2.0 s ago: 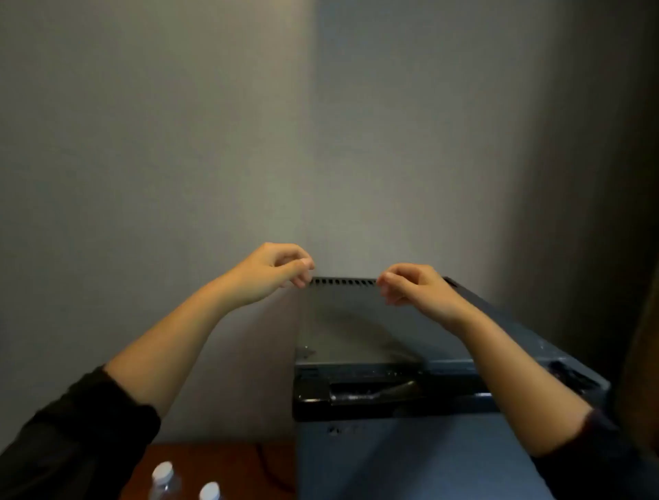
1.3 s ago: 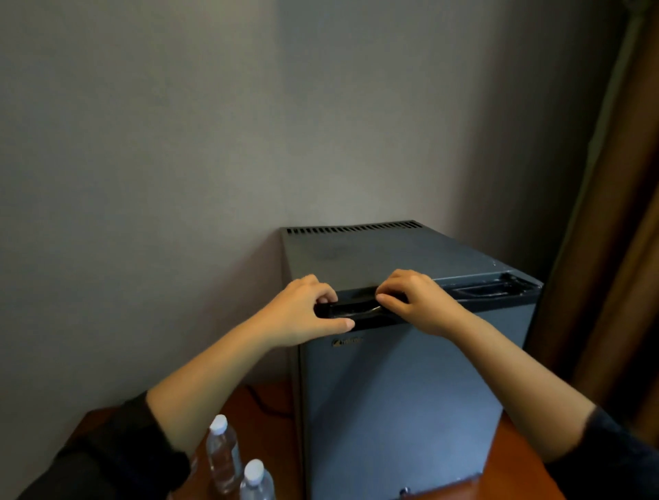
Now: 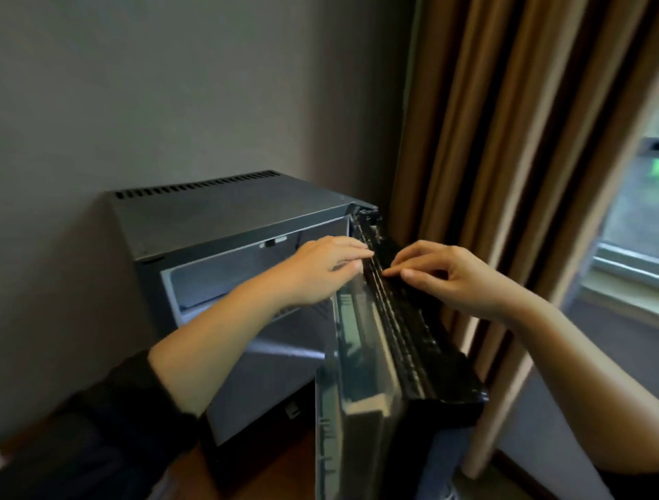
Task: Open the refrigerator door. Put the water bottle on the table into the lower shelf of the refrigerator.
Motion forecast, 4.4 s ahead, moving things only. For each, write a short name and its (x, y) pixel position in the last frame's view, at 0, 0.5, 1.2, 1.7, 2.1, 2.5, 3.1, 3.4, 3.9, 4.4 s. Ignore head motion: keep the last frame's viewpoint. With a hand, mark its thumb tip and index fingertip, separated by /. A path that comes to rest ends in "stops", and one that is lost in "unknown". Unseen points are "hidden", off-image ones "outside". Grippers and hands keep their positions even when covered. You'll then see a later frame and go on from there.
mini refrigerator door: (391, 387) (462, 365) (457, 311) (462, 306) stops
clear water bottle with red and green label: (149, 489) (149, 489) (149, 489) (149, 489) (149, 489) (149, 489) (149, 489) (152, 491) (148, 491) outside
left hand: (361, 260)/(376, 252) (449, 241)/(448, 237) (462, 230)/(457, 219) (423, 249)/(424, 233) (305, 313)/(304, 307) (196, 394)/(191, 391) (194, 478)/(175, 476) (194, 488)/outside (184, 487)/(138, 490) outside
right hand: (393, 272)/(378, 276) (484, 263)/(473, 257) (489, 220)/(498, 227) (440, 232)/(437, 225) (331, 309)/(331, 309) (238, 363)/(238, 361) (194, 455)/(188, 458) (180, 469)/(154, 454) outside/(124, 477) outside

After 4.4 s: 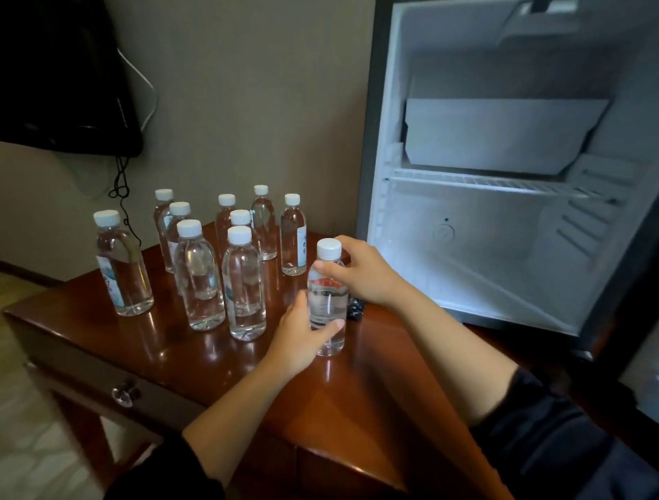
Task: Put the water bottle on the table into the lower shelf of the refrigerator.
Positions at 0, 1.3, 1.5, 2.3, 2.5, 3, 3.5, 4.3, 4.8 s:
clear water bottle with red and green label: (328, 299) (437, 257) (425, 242) (408, 217) (407, 216) stops
clear water bottle with white cap: (244, 286) (244, 286) (244, 286) (244, 286) (244, 286) (244, 286) (244, 286) (246, 286) (304, 296)
left hand: (341, 321)/(327, 296) (434, 274)/(431, 249) (417, 260)/(411, 237) (414, 246)/(394, 220) (414, 244)/(392, 216) (411, 260)/(396, 243) (333, 285)/(331, 267) (254, 310)/(228, 270) (318, 311)/(295, 277)
right hand: (313, 262)/(325, 261) (431, 247)/(439, 224) (416, 232)/(427, 211) (399, 210)/(415, 196) (398, 208)/(416, 198) (407, 225)/(419, 209) (346, 269)/(344, 261) (228, 248)/(233, 228) (281, 244)/(305, 233)

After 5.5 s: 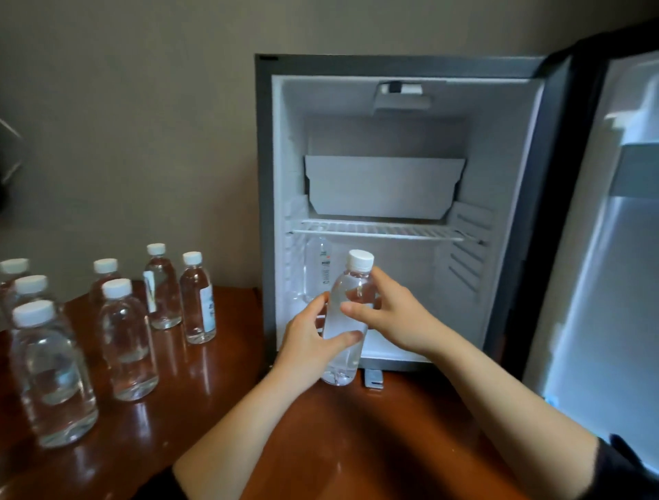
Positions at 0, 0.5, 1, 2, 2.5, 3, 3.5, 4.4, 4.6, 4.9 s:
clear water bottle with white cap: (348, 318) (347, 301) (329, 288) (313, 273) stops
clear water bottle with white cap: (54, 374) (54, 374) (54, 374) (54, 374) (54, 374) (54, 374) (49, 375) (129, 412) (205, 388) (290, 352)
left hand: (361, 333)/(346, 294) (356, 321)/(331, 285) (341, 317)/(319, 280) (329, 313)/(310, 284) (286, 346)/(288, 328) (102, 373)/(93, 326) (54, 371)/(19, 339) (141, 427)/(132, 376) (220, 402)/(206, 355) (304, 366)/(290, 325)
right hand: (339, 304)/(342, 276) (336, 286)/(351, 269) (318, 277)/(331, 258) (317, 279)/(331, 274) (293, 313)/(297, 315) (139, 346)/(146, 345) outside/(19, 289) (104, 344)/(111, 316) (191, 347)/(201, 302) (276, 347)/(280, 309)

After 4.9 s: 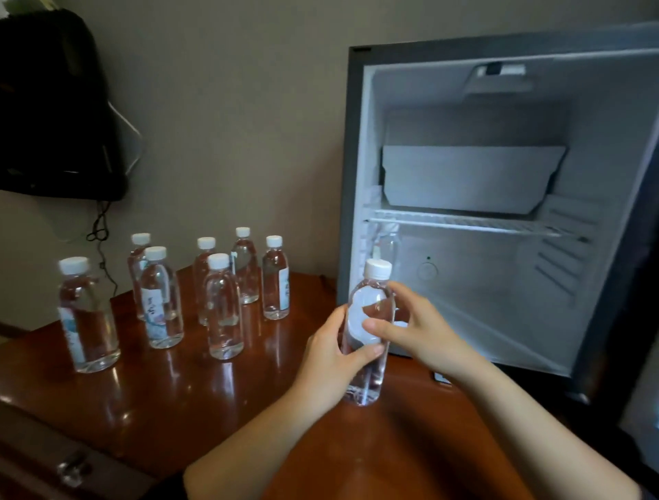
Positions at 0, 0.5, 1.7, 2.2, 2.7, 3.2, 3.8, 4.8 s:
clear water bottle with white cap: (369, 332) (433, 294) (416, 256) (412, 251) stops
clear water bottle with white cap: (222, 307) (222, 307) (222, 307) (222, 307) (222, 307) (222, 307) (221, 309) (336, 279)
left hand: (384, 346)/(369, 307) (430, 311)/(413, 276) (429, 289)/(403, 263) (432, 302)/(424, 283) (355, 336)/(356, 321) (224, 346)/(226, 324) (222, 322)/(209, 295) (346, 305)/(332, 281)
right hand: (360, 323)/(361, 290) (420, 283)/(432, 258) (405, 250)/(426, 237) (417, 267)/(430, 256) (360, 304)/(362, 305) (237, 295)/(242, 281) (202, 262)/(214, 250) (317, 259)/(321, 226)

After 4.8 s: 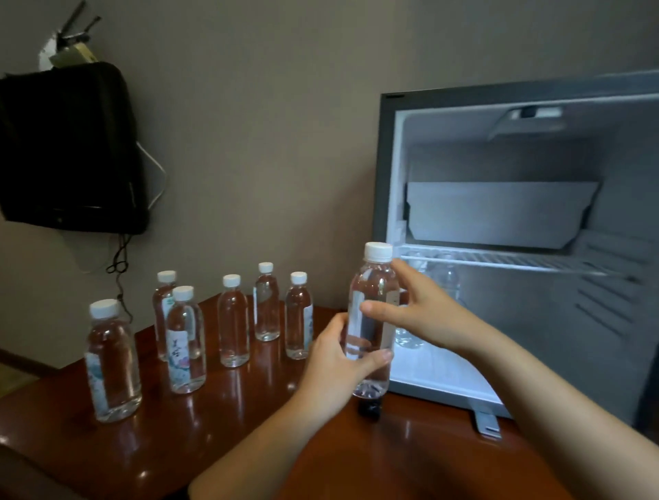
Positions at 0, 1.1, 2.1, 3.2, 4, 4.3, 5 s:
clear water bottle with white cap: (373, 322) (452, 318) (444, 303) stops
clear water bottle with white cap and pale blue label: (112, 361) hidden hidden (111, 353) (120, 363) (131, 389) (318, 424)
left hand: (389, 353)/(374, 327) (459, 348)/(438, 311) (434, 348)/(434, 341) (136, 368)/(101, 318) (140, 369)/(115, 356) (156, 389)/(128, 376) (333, 436)/(326, 395)
right hand: (360, 305)/(361, 270) (441, 309)/(452, 285) (447, 312)/(459, 310) (167, 339)/(174, 329) (98, 319)/(102, 307) (102, 343)/(113, 327) (301, 416)/(296, 374)

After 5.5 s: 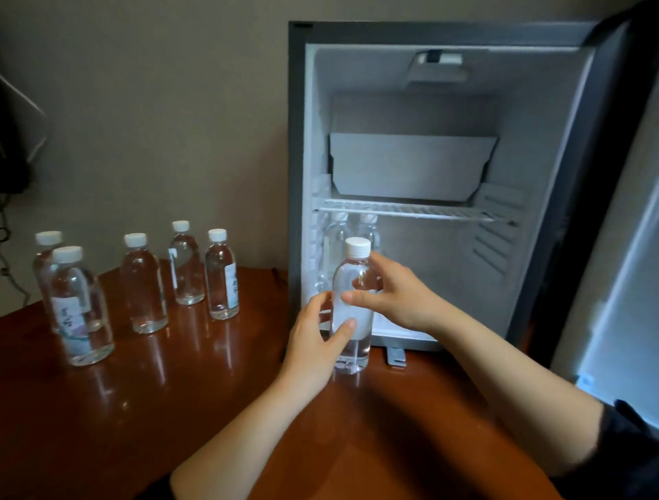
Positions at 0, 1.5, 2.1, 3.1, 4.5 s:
clear water bottle with white cap and pale blue label: (353, 306) (392, 250) (392, 252) (392, 252) hidden
clear water bottle with blue and pink label: (80, 307) (80, 307) (80, 307) (80, 307) (74, 319)
left hand: (352, 318)/(339, 290) (408, 287)/(388, 257) (401, 287)/(394, 263) (185, 307)/(185, 295) (107, 325)/(75, 307)
right hand: (341, 293)/(342, 264) (382, 237)/(398, 224) (394, 247)/(403, 252) (218, 301)/(218, 299) (35, 287)/(39, 265)

